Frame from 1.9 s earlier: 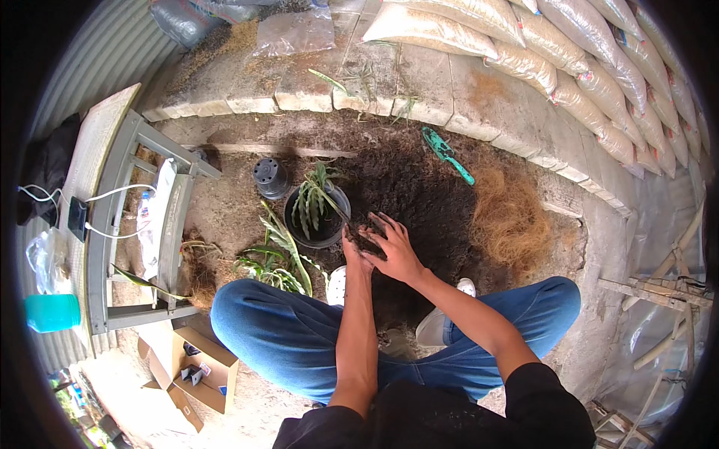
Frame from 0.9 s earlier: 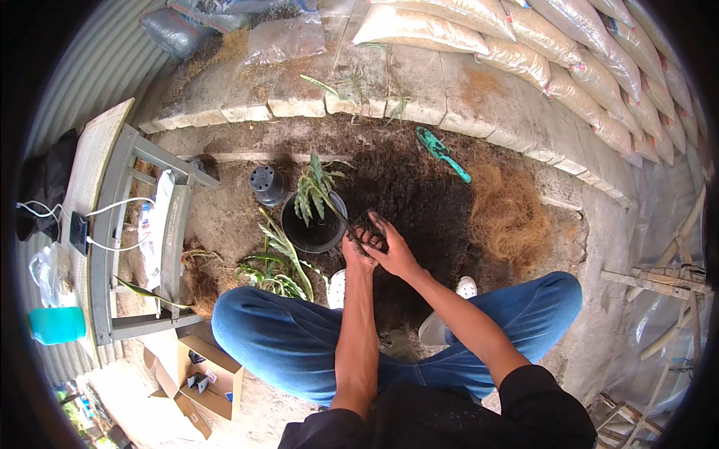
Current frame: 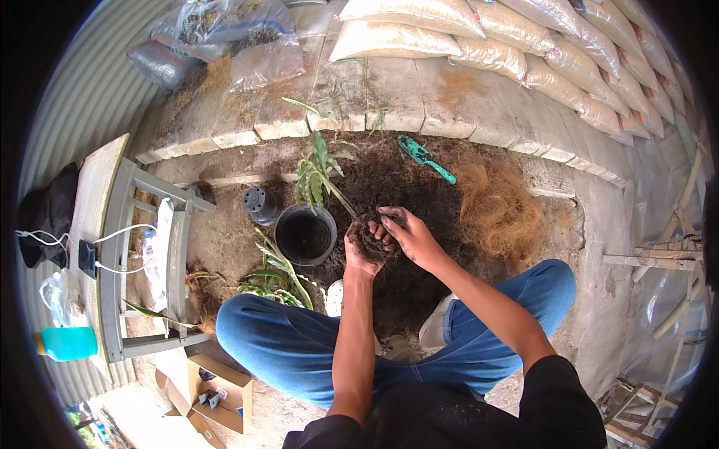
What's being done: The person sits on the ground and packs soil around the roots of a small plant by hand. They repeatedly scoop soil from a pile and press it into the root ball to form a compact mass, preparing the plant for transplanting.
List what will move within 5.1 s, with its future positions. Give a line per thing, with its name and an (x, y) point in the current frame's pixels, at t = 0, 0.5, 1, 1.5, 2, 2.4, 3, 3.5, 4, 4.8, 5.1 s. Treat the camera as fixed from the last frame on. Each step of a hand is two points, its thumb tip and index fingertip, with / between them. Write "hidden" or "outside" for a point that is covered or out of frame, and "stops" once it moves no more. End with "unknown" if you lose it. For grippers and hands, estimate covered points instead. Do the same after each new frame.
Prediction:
small leafy plant with soil root ball: (336, 193) (343, 194) (322, 207) (326, 206) (329, 207) (331, 206) (333, 207) (330, 208) (336, 204) (342, 204) (342, 203)
handful of dark soil: hidden hidden hidden hidden hidden hidden hidden (415, 228) (418, 211) (427, 226) (400, 224)
left hand: (358, 218)/(368, 230) (361, 219)/(377, 218) (343, 232)/(353, 237) (345, 235)/(359, 241) (345, 236)/(360, 240) (347, 234)/(362, 239) (346, 235)/(361, 239) (345, 236)/(360, 240) (351, 231)/(365, 236) (356, 230)/(369, 235) (358, 228)/(370, 229)
right hand: (387, 223)/(380, 217) (393, 237)/(391, 217) (415, 210)/(415, 214) (392, 214)/(387, 199) (394, 235)/(391, 218) (421, 229)/(426, 219) (398, 242)/(401, 228) (420, 213)/(416, 210) (420, 194)/(411, 190) (436, 206)/(422, 209) (405, 205)/(394, 210)

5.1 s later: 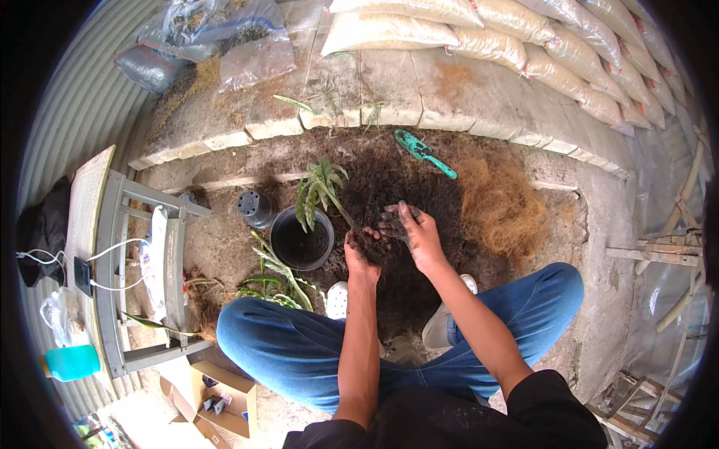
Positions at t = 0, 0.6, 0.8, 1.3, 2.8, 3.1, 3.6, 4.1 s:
right hand: (402, 206)/(390, 211) (372, 253)/(362, 238) (375, 255)/(366, 241) (372, 260)/(360, 245) (371, 257)/(362, 244) (371, 258)/(362, 245) (380, 229)/(379, 204) (369, 247)/(368, 214)

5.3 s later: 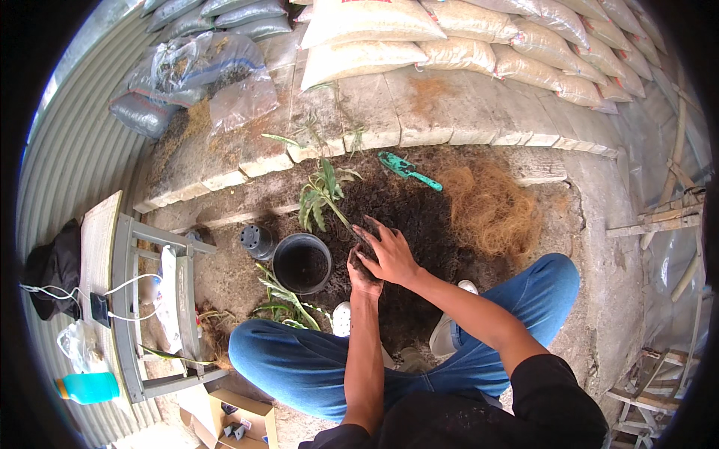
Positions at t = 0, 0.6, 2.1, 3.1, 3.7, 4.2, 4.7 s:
small leafy plant with soil root ball: (340, 216) (338, 219) (336, 233) (394, 198) (387, 210) (387, 203) (388, 210)
left hand: (356, 247)/(368, 235) (355, 236)/(370, 229) (352, 239)/(363, 229) (385, 207)/(407, 213) (390, 215)/(399, 216) (383, 216)/(405, 218) (391, 225)/(405, 230)
right hand: (363, 258)/(360, 224) (373, 241)/(371, 222) (365, 247)/(357, 228) (417, 225)/(409, 222) (429, 242)/(428, 224) (417, 267)/(405, 249) (420, 269)/(410, 258)

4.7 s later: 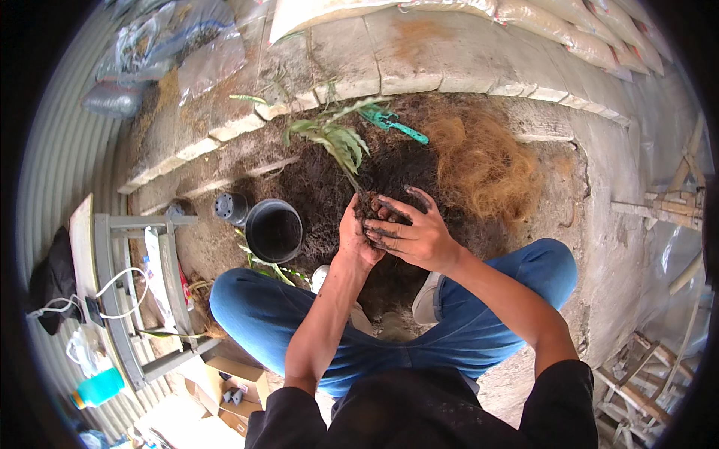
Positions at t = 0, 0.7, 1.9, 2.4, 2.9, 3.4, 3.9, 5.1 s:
small leafy plant with soil root ball: (351, 177) (353, 172) (356, 177) (350, 165) (376, 178) (366, 165) (377, 163) (399, 180)
left hand: (358, 192)/(373, 199) (362, 187)/(373, 195) (358, 196)/(376, 198) (342, 178)/(386, 172) (366, 187)/(390, 186) (354, 187)/(373, 188) (363, 194)/(383, 193) (382, 187)/(405, 202)
right hand: (387, 247)/(374, 236) (396, 241)/(390, 239) (392, 247)/(376, 242) (396, 205)/(390, 188) (400, 201)/(399, 192) (387, 245)/(372, 222) (388, 249)/(374, 236) (410, 197)/(416, 172)

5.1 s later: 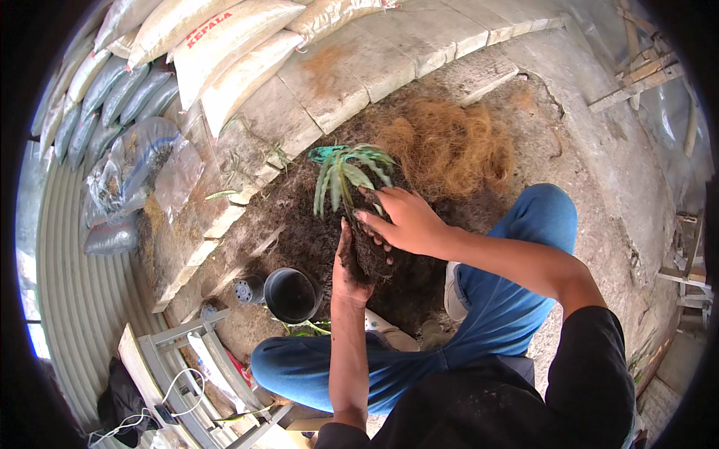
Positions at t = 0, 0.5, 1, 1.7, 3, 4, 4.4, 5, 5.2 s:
small leafy plant with soil root ball: (353, 211) (322, 223) (323, 223) (233, 261) (250, 252) (262, 248) (272, 244) (298, 229) (308, 230)
handful of dark soil: hidden hidden hidden hidden hidden (395, 229) (387, 199) (377, 207) (379, 207)
left hand: (342, 225)/(367, 228) (321, 240)/(338, 226) (328, 239)/(343, 231) (246, 272)/(255, 270) (261, 264)/(270, 259) (275, 256)/(283, 252) (282, 253)/(293, 247) (298, 240)/(320, 231) (310, 235)/(334, 222)
right hand: (364, 222)/(362, 197) (370, 272)/(344, 262) (376, 265)/(353, 270) (392, 225)/(397, 210) (374, 215)/(370, 197) (388, 229)/(386, 225) (377, 187)/(373, 183) (368, 194)/(355, 195) (371, 198)/(360, 194)

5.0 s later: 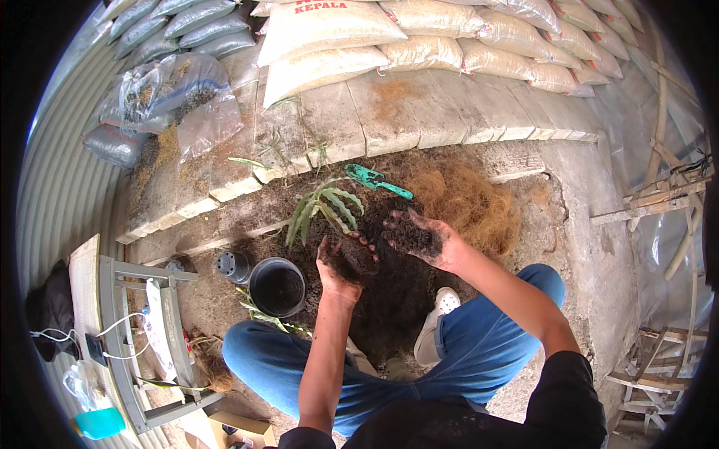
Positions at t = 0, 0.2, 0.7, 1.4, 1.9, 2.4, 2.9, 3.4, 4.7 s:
small leafy plant with soil root ball: (333, 226) (339, 230) (342, 235) (337, 235) (338, 235) (347, 237) (363, 238) (369, 236) (370, 237)
left hand: (327, 236)/(353, 236) (339, 236)/(367, 234) (347, 236)/(370, 235) (345, 235)/(365, 234) (344, 236)/(365, 235) (354, 237)/(377, 236) (366, 239)/(391, 236) (358, 241)/(382, 232) (358, 243)/(391, 229)
right hand: (412, 222)/(398, 218) (412, 226)/(400, 219) (423, 218)/(406, 207) (423, 221)/(410, 217) (425, 218)/(408, 212) (424, 216)/(403, 211) (426, 217)/(405, 215) (384, 282)/(379, 241) (395, 258)/(385, 238)

